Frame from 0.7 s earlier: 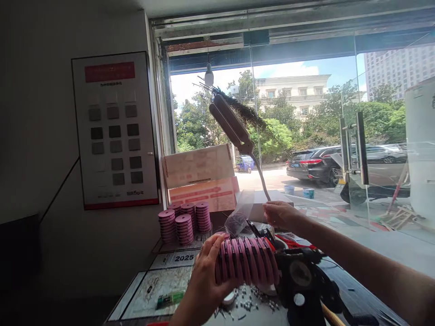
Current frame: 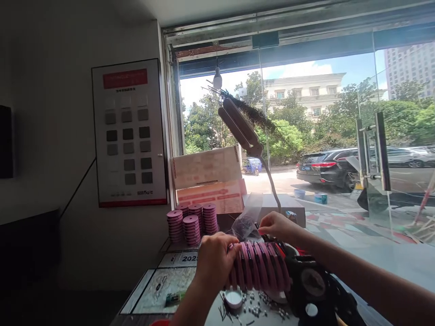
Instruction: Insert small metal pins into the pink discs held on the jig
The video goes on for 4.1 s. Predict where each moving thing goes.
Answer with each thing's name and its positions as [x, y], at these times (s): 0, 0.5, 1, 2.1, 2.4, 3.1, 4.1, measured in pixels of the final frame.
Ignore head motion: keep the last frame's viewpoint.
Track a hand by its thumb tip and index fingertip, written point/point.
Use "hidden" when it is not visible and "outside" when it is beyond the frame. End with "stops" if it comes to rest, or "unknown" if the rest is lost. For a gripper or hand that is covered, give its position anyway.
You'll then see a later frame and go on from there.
row of pink discs on a spindle: [257, 265] [254, 266] [247, 264] [247, 264] [249, 266] [249, 268] [247, 270]
left hand: [241, 245]/[241, 244] [240, 236]/[237, 244] [220, 227]/[221, 226] unknown
right hand: [253, 231]/[265, 237] [263, 248]/[256, 232] [264, 257]/[259, 232] [264, 252]/[260, 228] [262, 253]/[258, 230] [260, 255]/[255, 242] [259, 263]/[255, 246]

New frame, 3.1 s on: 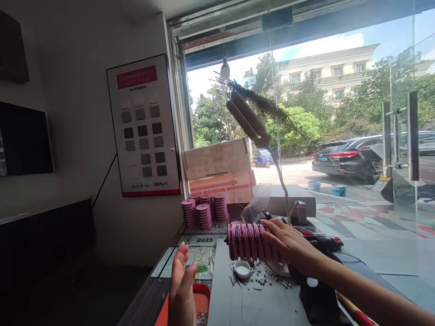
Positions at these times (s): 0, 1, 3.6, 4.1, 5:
row of pink discs on a spindle: [254, 242] [252, 243] [255, 241] [253, 240] [264, 242]
left hand: [196, 256]/[189, 242] [220, 229]/[226, 234] unknown
right hand: [264, 231]/[261, 222] [263, 237]/[260, 225] [269, 253]/[266, 229] [267, 255]/[263, 229] [306, 240]/[313, 218]

